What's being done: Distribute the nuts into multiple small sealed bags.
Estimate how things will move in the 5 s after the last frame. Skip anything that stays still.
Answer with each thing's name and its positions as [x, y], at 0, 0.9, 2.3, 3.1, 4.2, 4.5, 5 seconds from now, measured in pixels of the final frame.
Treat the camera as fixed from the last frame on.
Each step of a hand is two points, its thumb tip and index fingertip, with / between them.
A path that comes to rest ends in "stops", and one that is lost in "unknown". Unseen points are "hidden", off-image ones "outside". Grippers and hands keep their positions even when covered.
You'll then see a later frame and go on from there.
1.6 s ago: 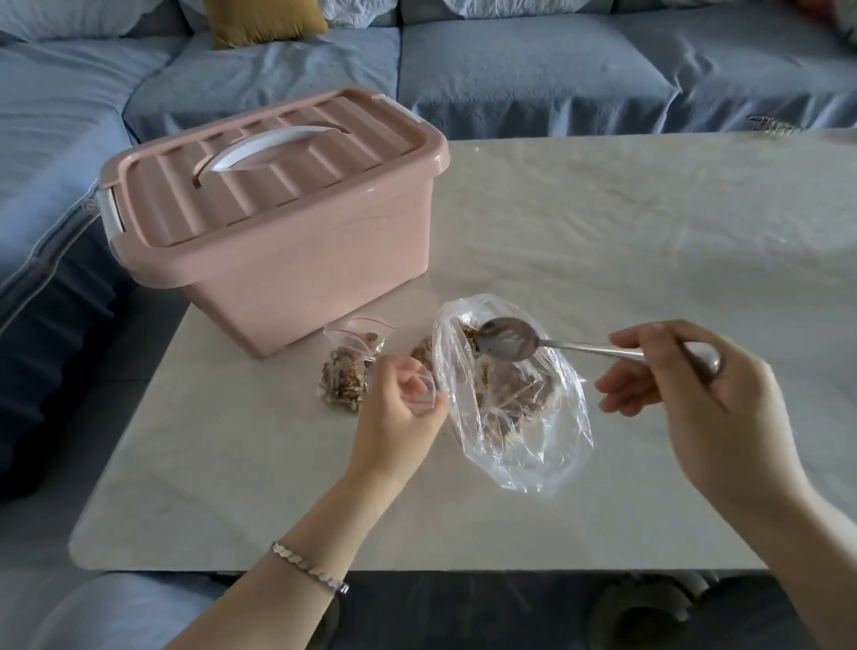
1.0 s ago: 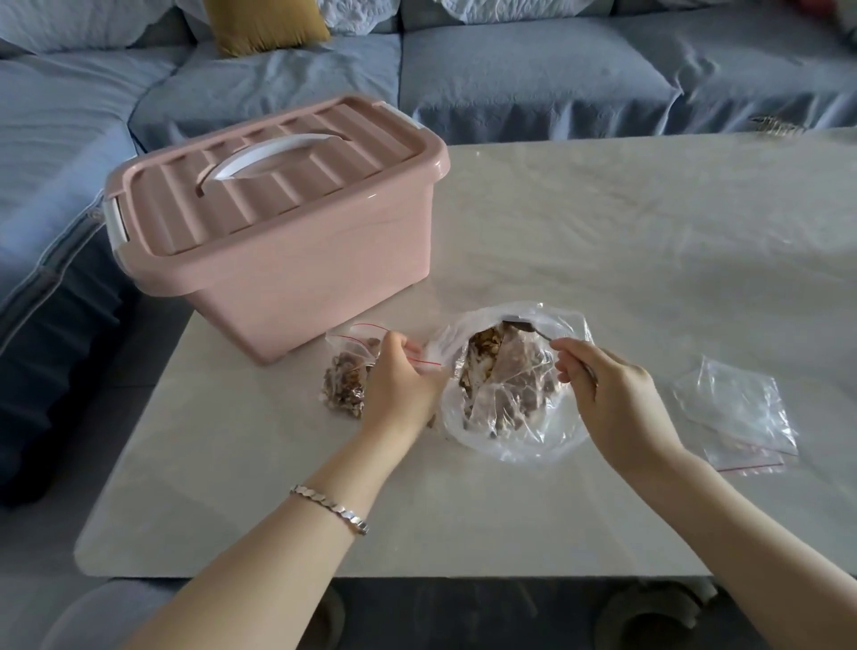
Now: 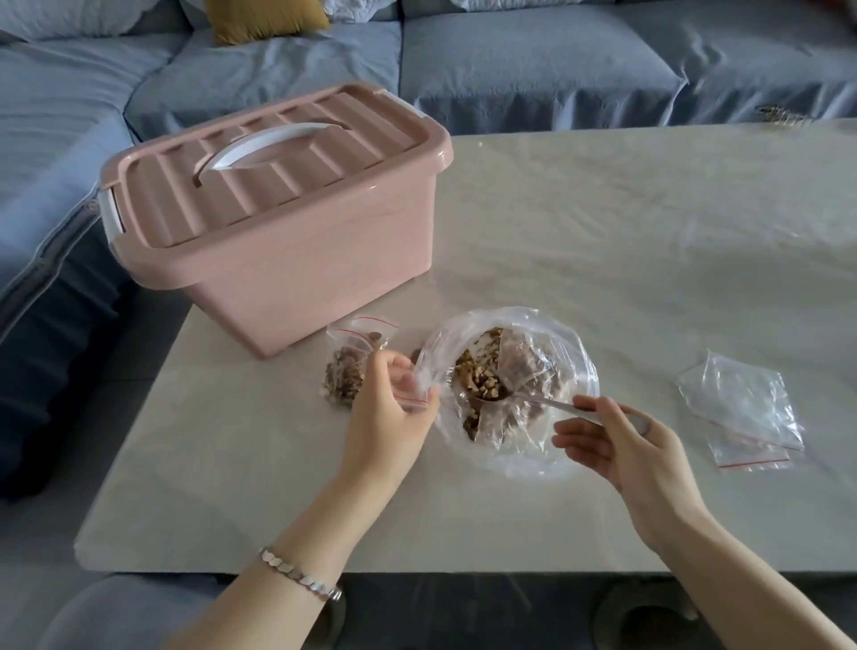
metal spoon: [552, 403] [572, 381] [550, 400] [557, 422] [585, 350] [555, 364] [541, 416]
small clear zip bag with red seal: [408, 399] [466, 432] [444, 421] [437, 405] [421, 416] [423, 409] [431, 402]
left hand: [440, 384]/[413, 362] [503, 438]/[478, 398] [463, 402]/[442, 388] [454, 389]/[438, 374] [451, 412]/[429, 392] [450, 393]/[427, 379] [457, 381]/[430, 370]
right hand: [593, 394]/[566, 402] [617, 317]/[589, 363] [577, 410]/[551, 408] [602, 412]/[570, 420] [618, 309]/[594, 345] [590, 362]/[563, 367] [572, 403]/[543, 413]

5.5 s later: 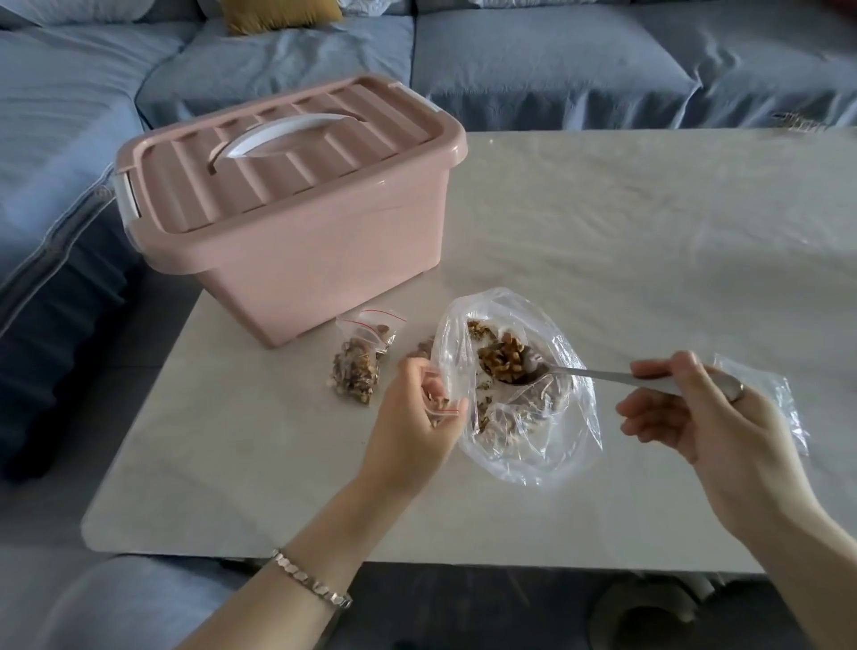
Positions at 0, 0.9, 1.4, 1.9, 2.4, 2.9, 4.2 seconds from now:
metal spoon: [603, 377] [514, 391] [560, 417] [536, 404] [547, 408] stops
small clear zip bag with red seal: [439, 406] [450, 419] [405, 396] [387, 399] [352, 404] [318, 352] [327, 356]
left hand: [465, 397]/[444, 384] [478, 408]/[456, 393] [437, 392]/[409, 382] [429, 401]/[396, 385] [393, 413]/[352, 381] [335, 359]/[332, 338] [515, 394]/[520, 389]
right hand: [674, 343]/[628, 373] [530, 362]/[509, 395] [575, 452]/[555, 435] [499, 424]/[487, 403] [364, 387]/[367, 394] [407, 396]/[393, 392] [747, 434]/[753, 430]

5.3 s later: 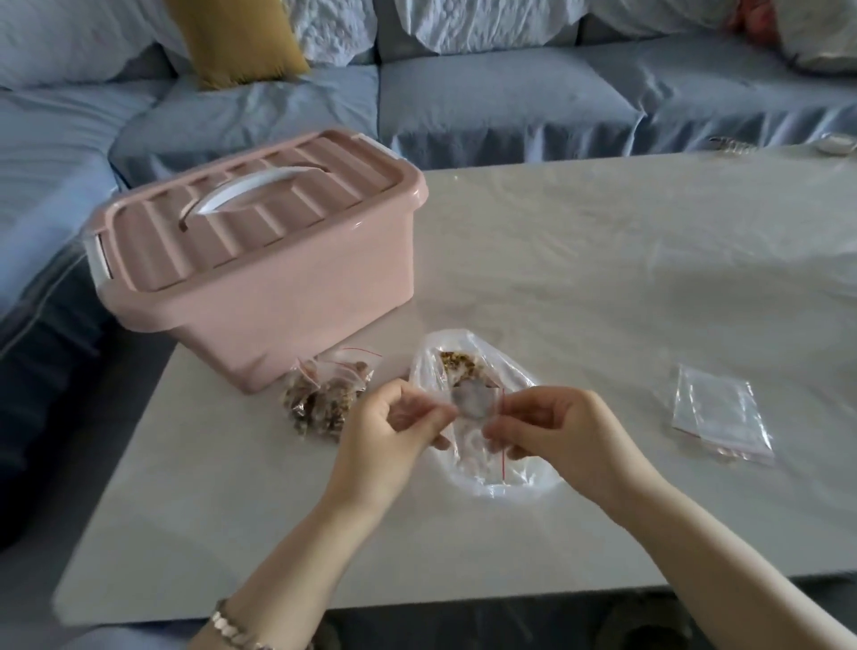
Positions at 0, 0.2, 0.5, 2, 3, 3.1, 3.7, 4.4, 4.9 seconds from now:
small clear zip bag with red seal: [469, 436] [457, 437] [466, 403] [433, 427] [470, 448] [474, 444] [447, 441] [403, 455] [390, 444]
left hand: [455, 408]/[444, 414] [433, 414]/[402, 373] [477, 426]/[481, 411] [479, 432]/[477, 438] [474, 433]/[467, 464] [477, 443]/[473, 470] [501, 485]/[445, 398] [476, 467]/[458, 407] [430, 445]/[396, 428]
right hand: [483, 427]/[479, 419] [479, 429]/[473, 424] [478, 421]/[474, 409] [458, 457]/[446, 441] [469, 439]/[468, 475] [478, 431]/[472, 462] [469, 431]/[478, 436] [460, 484]/[400, 444] [557, 466]/[556, 439]

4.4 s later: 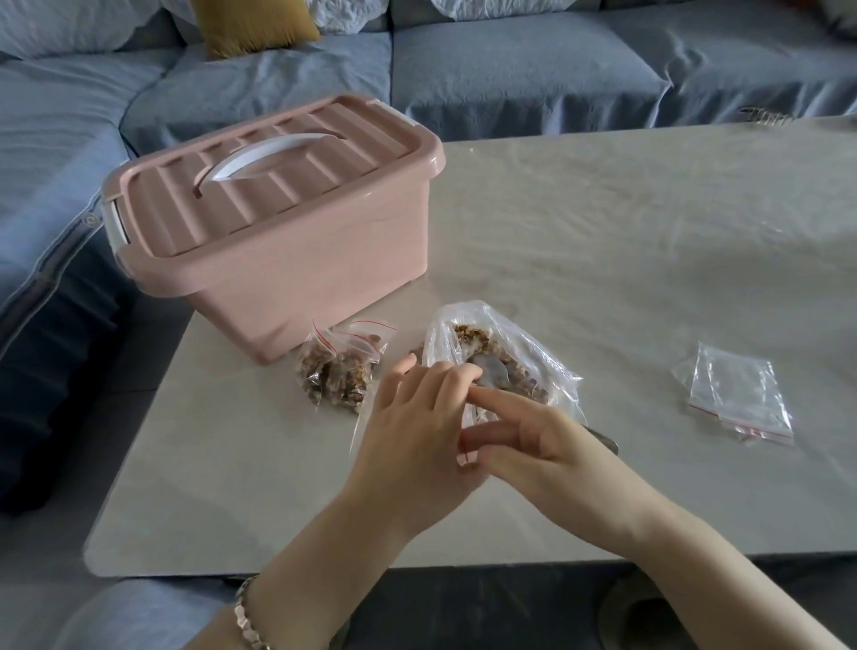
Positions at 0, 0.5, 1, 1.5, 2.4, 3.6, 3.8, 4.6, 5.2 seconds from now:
metal spoon: [540, 406] [539, 406] [550, 391] [580, 378] [577, 370] [517, 391] [525, 402] [579, 375] [582, 341]
small clear zip bag with red seal: [422, 422] [406, 413] [409, 379] [430, 346] [388, 356] [423, 374] [418, 378] [418, 393] [467, 379]
left hand: [492, 437]/[475, 378] [445, 416]/[412, 399] [403, 378]/[405, 368] [418, 337]/[417, 331] [395, 356]/[389, 351] [451, 369]/[435, 370] [448, 379]/[432, 377] [463, 411]/[432, 370] [527, 393]/[472, 357]
right hand: [479, 451]/[420, 410] [572, 441]/[571, 414] [590, 406]/[578, 419] [627, 395]/[626, 428] [620, 384]/[603, 402] [542, 393]/[524, 407] [559, 410]/[536, 411] [638, 369]/[613, 378] [620, 309]/[595, 337]

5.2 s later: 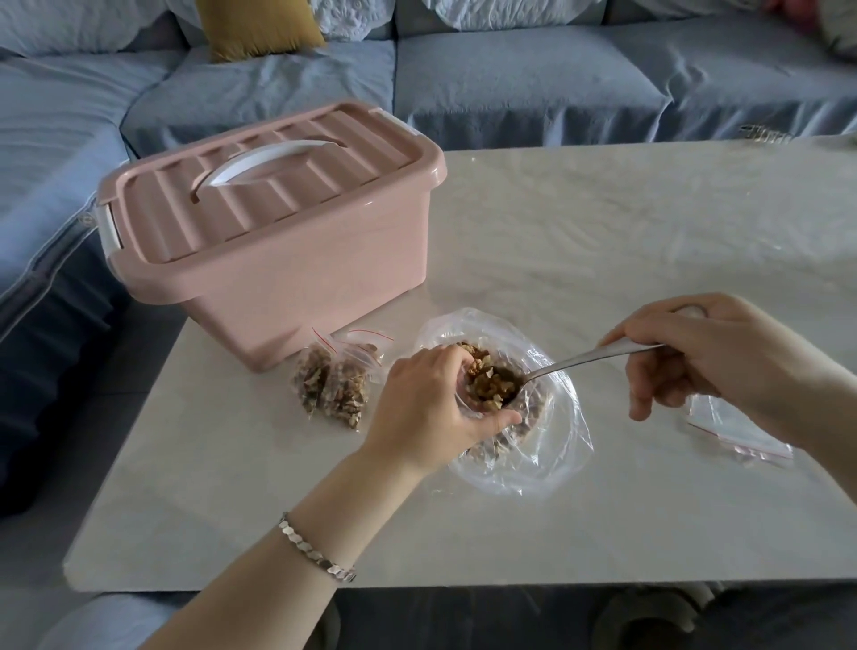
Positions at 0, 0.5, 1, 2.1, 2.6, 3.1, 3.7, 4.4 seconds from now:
metal spoon: [583, 359] [531, 362] [533, 359] [524, 401] [590, 388] [555, 375] [601, 385] [537, 433]
small clear zip bag with red seal: [465, 393] [457, 403] [443, 406] [425, 409] [413, 418] [449, 427] [429, 432] [443, 430]
left hand: [525, 408]/[470, 369] [492, 412]/[462, 361] [466, 388]/[443, 379] [462, 391]/[440, 380] [442, 407]/[424, 395] [463, 429]/[450, 407] [449, 425]/[433, 410] [472, 415]/[450, 401]
right hand: [621, 326]/[596, 354] [553, 335]/[535, 374] [561, 332]/[539, 369] [552, 400]/[527, 400] [645, 377]/[611, 385] [601, 325]/[575, 358] [654, 363]/[618, 381] [567, 428]/[537, 430]

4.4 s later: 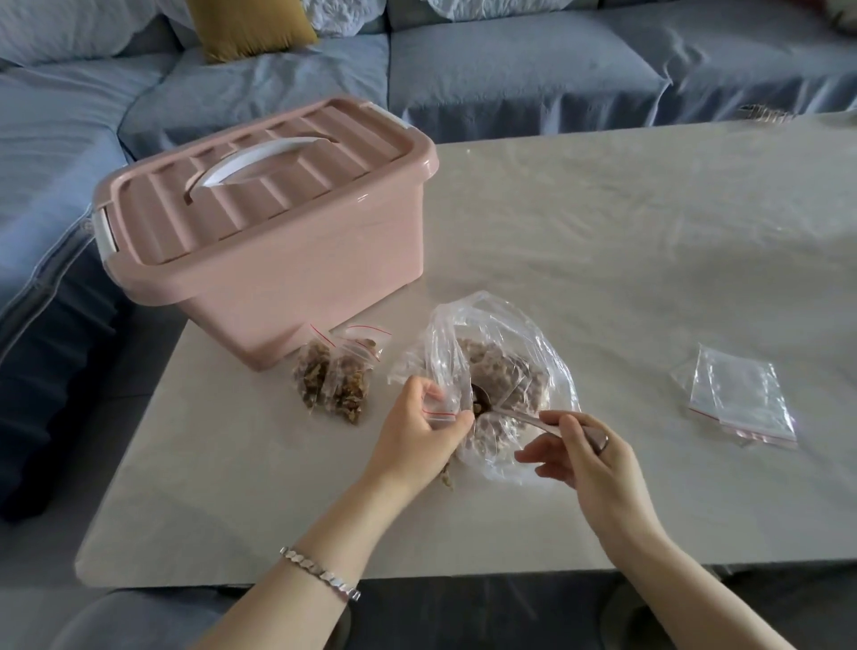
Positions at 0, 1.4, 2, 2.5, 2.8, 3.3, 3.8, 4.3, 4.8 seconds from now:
metal spoon: [536, 422] [546, 330] [528, 352] [547, 413] [547, 408] [547, 427] [559, 427] [564, 371] [501, 372]
small clear zip bag with red seal: [442, 422] [473, 402] [469, 403] [453, 425] [435, 429] [439, 426] [420, 416] [417, 422] [424, 428]
left hand: [470, 406]/[448, 392] [489, 400]/[474, 372] [484, 392]/[465, 369] [473, 411]/[442, 394] [438, 408]/[426, 394] [454, 397]/[432, 388] [437, 399]/[420, 389] [442, 427]/[426, 394] [453, 417]/[425, 399]
right hand: [565, 416]/[535, 419] [570, 250]/[553, 306] [544, 299]/[526, 355] [581, 394]/[559, 418] [576, 408]/[550, 420] [578, 422]/[549, 434] [604, 421]/[577, 428] [623, 328]/[596, 358] [525, 339]/[504, 377]

